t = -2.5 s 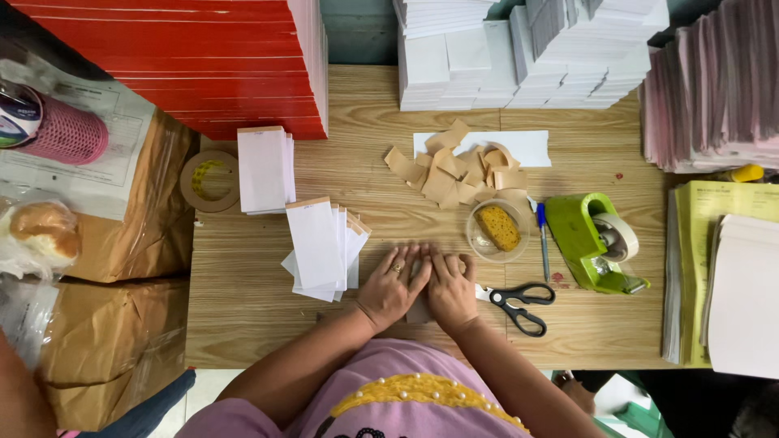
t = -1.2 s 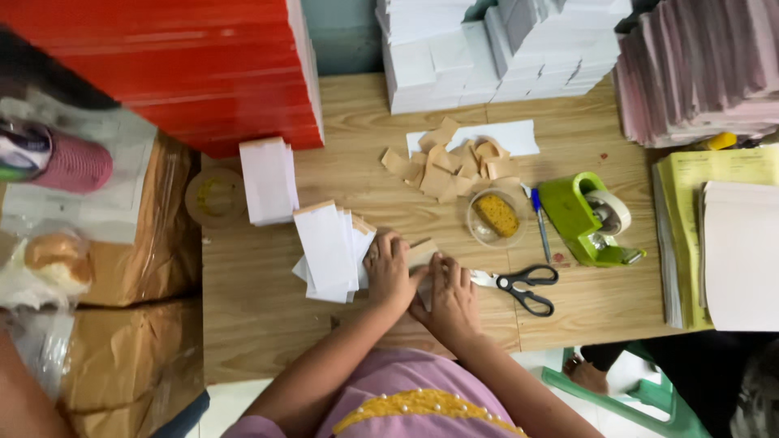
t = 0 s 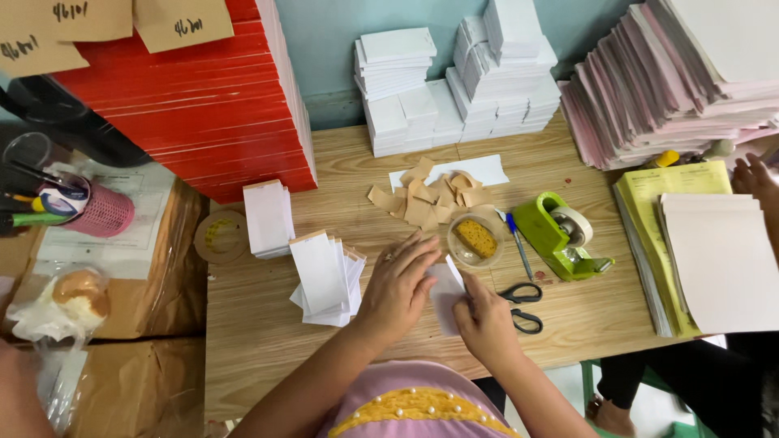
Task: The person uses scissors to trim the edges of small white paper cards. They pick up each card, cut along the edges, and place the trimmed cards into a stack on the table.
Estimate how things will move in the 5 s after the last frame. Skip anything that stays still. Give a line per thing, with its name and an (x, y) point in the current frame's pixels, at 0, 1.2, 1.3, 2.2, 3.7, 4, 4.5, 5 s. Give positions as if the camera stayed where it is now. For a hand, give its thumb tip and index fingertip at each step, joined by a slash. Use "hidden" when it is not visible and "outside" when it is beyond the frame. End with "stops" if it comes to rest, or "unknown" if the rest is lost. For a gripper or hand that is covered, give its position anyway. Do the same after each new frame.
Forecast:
black-handled scissors: (519, 305) (498, 307) (496, 314) (463, 296) (491, 302) (489, 304) (462, 284) (492, 259)
white paper pad with brown taped edge: (447, 296) (434, 308) (434, 315) (436, 294) (391, 334) (390, 337) (417, 272) (437, 279)
left hand: (434, 275)/(441, 250) (423, 259)/(423, 249) (417, 257)/(407, 260) (403, 258)/(405, 253) (406, 281)/(419, 270) (406, 284)/(420, 276) (394, 260)/(386, 254) (418, 260)/(410, 248)
right hand: (464, 304)/(455, 277) (514, 329)/(521, 311) (510, 340)/(518, 327) (472, 315)/(487, 299) (483, 330)/(520, 300) (482, 331)/(516, 304) (444, 321)/(483, 294) (461, 300)/(481, 291)

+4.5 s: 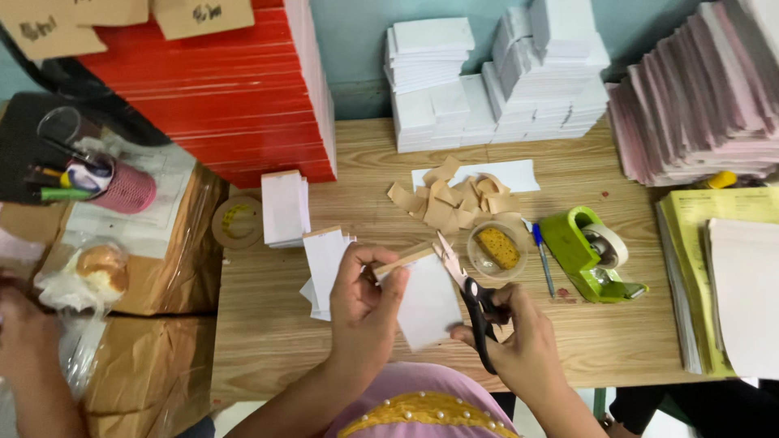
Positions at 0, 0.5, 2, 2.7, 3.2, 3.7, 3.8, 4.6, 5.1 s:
black-handled scissors: (473, 299) (509, 278) (440, 290) (470, 297) (478, 301) (497, 311) (495, 315) stops
white paper pad with brown taped edge: (422, 299) (449, 302) stops
white paper pad with brown taped edge: (325, 268) (325, 268) (360, 266) (436, 306) (443, 318) (402, 329) (397, 336) stops
left hand: (403, 272)/(395, 266) (427, 278)/(421, 263) (341, 247)/(341, 245) (410, 265)/(412, 248) (422, 276)/(426, 259) (408, 280)/(420, 273) (410, 286)/(422, 280) stops
right hand: (451, 335)/(496, 311) (471, 316)/(493, 309) (426, 314)/(456, 313) (472, 319)/(488, 320) (491, 319)/(498, 322) (478, 329)/(510, 306) (480, 331)/(517, 310) (488, 342)/(514, 315) (486, 343)/(515, 316)

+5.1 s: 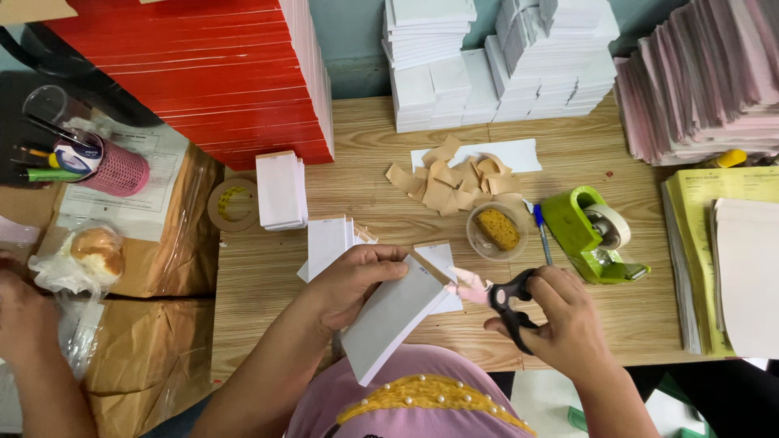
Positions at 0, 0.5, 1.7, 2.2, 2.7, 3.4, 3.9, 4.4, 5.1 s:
black-handled scissors: (502, 299) (492, 279) (505, 269) (523, 272) (560, 273) (516, 265) (496, 312) (492, 306) (497, 316)
white paper pad with brown taped edge: (392, 316) (420, 259) (458, 279) (556, 317) (599, 320) (581, 320) (493, 329) (471, 331) (428, 368)
left hand: (407, 270)/(424, 265) (393, 251)/(385, 244) (430, 269)/(425, 257) (458, 302)/(474, 240) (461, 288)/(487, 227) (463, 281)/(462, 267) (456, 287)/(457, 271) (445, 288)/(443, 273) (442, 302)/(452, 293)
right hand: (486, 324)/(516, 297) (473, 316)/(509, 310) (479, 296)/(529, 312) (504, 318)/(489, 298) (530, 318)/(520, 301) (502, 310)/(491, 294) (500, 329)/(506, 321) (487, 322)/(501, 318) (487, 349)/(505, 316)

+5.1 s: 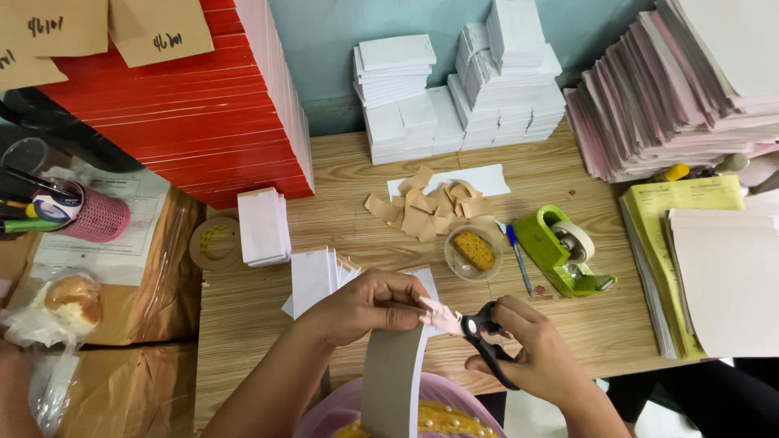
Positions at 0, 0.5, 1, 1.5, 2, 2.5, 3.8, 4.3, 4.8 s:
black-handled scissors: (473, 332) (471, 327) (469, 302) (513, 284) (470, 273) (439, 283) (435, 313) (457, 310) (460, 311)
white paper pad with brown taped edge: (394, 375) (400, 370) (427, 304) (438, 317) (431, 308) (429, 324) stops
white paper pad with brown taped edge: (310, 281) (310, 281) (310, 281) (310, 281) (310, 281) (310, 281) (404, 320) (367, 349) (367, 347)
left hand: (419, 321)/(428, 312) (425, 323)/(432, 312) (414, 277)/(413, 264) (422, 299)/(429, 293) (362, 263)/(371, 233) (310, 279)/(305, 245) (389, 284)/(381, 277) (393, 287)/(403, 279) (393, 285)/(411, 283)
right hand: (466, 365)/(481, 331) (463, 358)/(489, 336) (458, 335)/(494, 324) (497, 319)/(490, 305) (440, 302)/(451, 295) (444, 300)/(457, 298) (445, 325)/(460, 329) (443, 333)/(468, 310) (447, 339)/(476, 319)

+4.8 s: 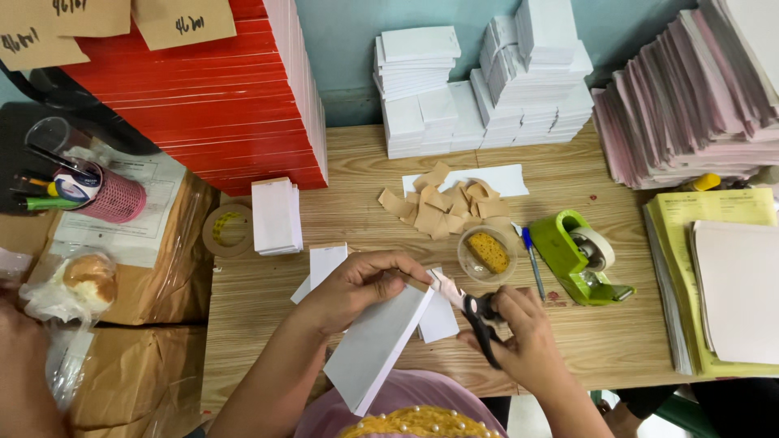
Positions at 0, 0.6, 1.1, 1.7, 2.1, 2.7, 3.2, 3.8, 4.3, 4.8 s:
black-handled scissors: (472, 311) (474, 311) (468, 294) (502, 303) (566, 307) (567, 304) (538, 292) (491, 324) (499, 315) (494, 326)
white paper pad with brown taped edge: (377, 343) (379, 343) (428, 297) (517, 302) (589, 335) (636, 353) (627, 356) (503, 376) (525, 387) (428, 385)
left hand: (406, 282)/(425, 281) (414, 287)/(435, 287) (415, 268)/(426, 247) (458, 271)/(475, 251) (498, 285)/(507, 261) (505, 302)/(510, 261) (486, 310)/(485, 239) (466, 290)/(472, 280) (459, 282)/(468, 281) (447, 278)/(450, 301)
right hand: (457, 339)/(488, 321) (458, 338)/(494, 323) (448, 324)/(492, 318) (480, 328)/(526, 334) (522, 332)/(528, 327) (529, 331)/(534, 321) (513, 325)/(486, 294) (490, 343)/(503, 344) (489, 339)/(521, 346) (484, 358)/(518, 343)

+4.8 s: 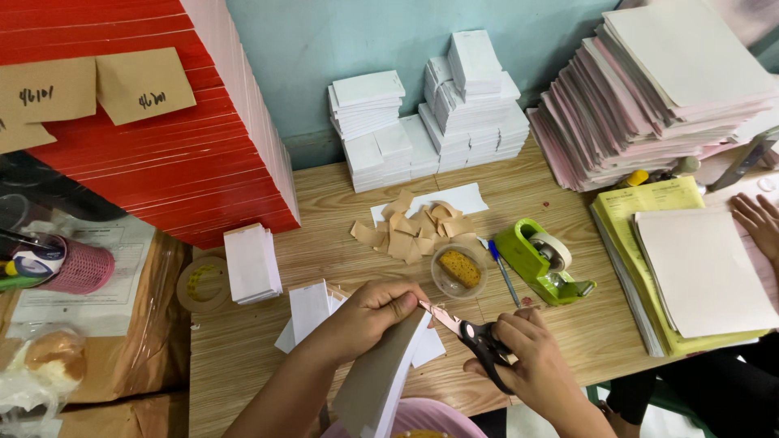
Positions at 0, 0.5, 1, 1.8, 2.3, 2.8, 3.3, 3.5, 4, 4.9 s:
black-handled scissors: (471, 336) (474, 333) (455, 316) (503, 271) (451, 299) (450, 293) (445, 301) (418, 314) (426, 325) (468, 275)
white paper pad with brown taped edge: (382, 371) (394, 362) (409, 302) (419, 290) (403, 303) (401, 316) stops
white paper pad with brown taped edge: (309, 311) (309, 311) (309, 311) (309, 311) (309, 311) (309, 311) (352, 319) (379, 322) (399, 328) (426, 309)
left hand: (418, 296)/(425, 317) (418, 294)/(433, 307) (381, 275)/(395, 260) (402, 272)/(421, 282) (336, 279)/(347, 250) (315, 315)/(311, 290) (328, 285)/(335, 287) (354, 281)/(361, 279) (374, 281)/(379, 286) (416, 293)/(417, 255)
right hand: (466, 369)/(495, 348) (468, 366)/(496, 349) (444, 354)/(476, 328) (492, 306)/(467, 295) (430, 324)/(440, 319) (460, 315)/(470, 302) (445, 325)/(448, 302) (412, 342)/(427, 325) (425, 347)/(442, 339) (438, 312)/(441, 298)

